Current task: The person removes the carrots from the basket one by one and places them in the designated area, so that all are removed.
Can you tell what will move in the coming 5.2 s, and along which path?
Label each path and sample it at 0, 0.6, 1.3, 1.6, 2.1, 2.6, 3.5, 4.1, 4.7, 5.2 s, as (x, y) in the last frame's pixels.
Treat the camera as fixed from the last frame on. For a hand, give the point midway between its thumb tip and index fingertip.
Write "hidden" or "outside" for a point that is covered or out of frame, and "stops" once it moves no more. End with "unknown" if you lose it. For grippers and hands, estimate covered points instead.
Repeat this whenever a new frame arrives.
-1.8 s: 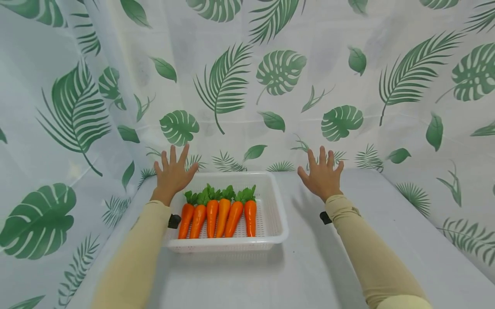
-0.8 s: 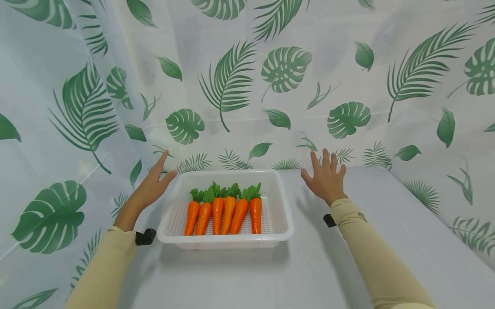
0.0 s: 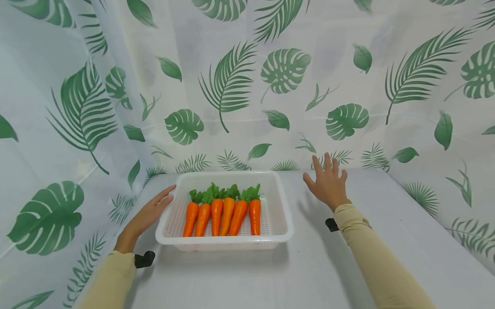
right hand: (318, 166) (308, 160) (294, 150) (287, 151) (273, 161) (262, 181) (257, 203) (258, 205) (256, 200) (255, 192)

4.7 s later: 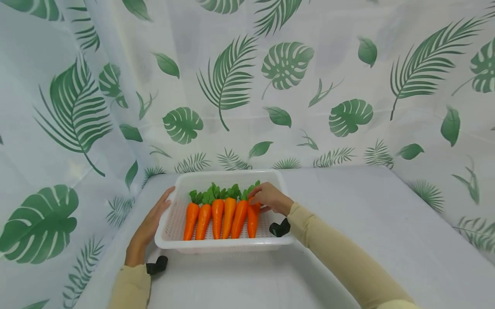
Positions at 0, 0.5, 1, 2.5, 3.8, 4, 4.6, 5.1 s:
orange carrot with green leaves: (253, 215) (251, 207) (257, 201) (294, 196) (302, 214) (303, 216) (302, 219) (303, 220)
right hand: (257, 200) (257, 192) (262, 185) (298, 179) (306, 197) (305, 201) (304, 203) (303, 204)

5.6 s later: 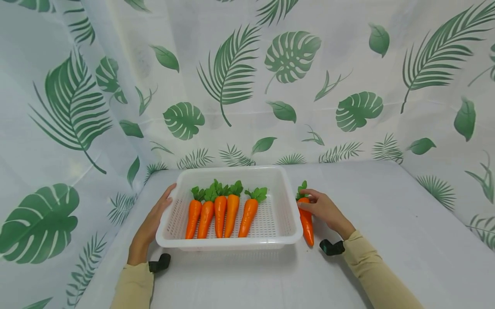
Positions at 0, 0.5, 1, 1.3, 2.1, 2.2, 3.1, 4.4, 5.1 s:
right hand: (306, 199) (314, 183) (314, 171) (309, 163) (295, 156) (293, 156) (277, 164) (261, 180) (260, 184)

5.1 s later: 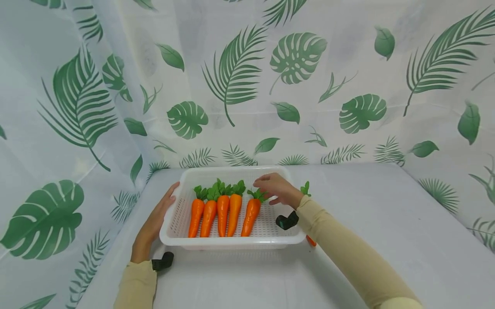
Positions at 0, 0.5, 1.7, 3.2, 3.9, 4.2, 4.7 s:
right hand: (263, 184) (260, 188) (257, 197) (254, 200) (253, 194) (253, 191) (253, 187)

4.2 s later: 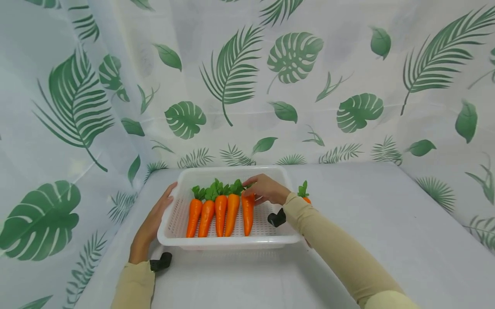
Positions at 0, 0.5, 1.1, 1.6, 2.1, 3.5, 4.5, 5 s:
orange carrot with green leaves: (248, 210) (248, 207) (252, 203) (254, 202) (260, 200) (281, 196) (304, 199) (313, 203)
right hand: (251, 191) (251, 187) (256, 182) (258, 181) (264, 178) (286, 173) (308, 176) (318, 180)

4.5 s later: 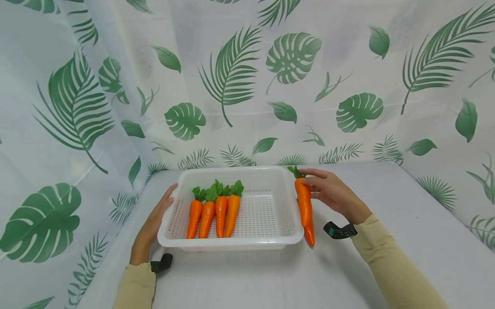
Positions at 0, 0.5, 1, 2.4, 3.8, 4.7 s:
orange carrot with green leaves: (304, 199) (313, 204) (321, 209) (321, 220) stops
right hand: (308, 176) (318, 180) (325, 185) (325, 197) (326, 197) (327, 181)

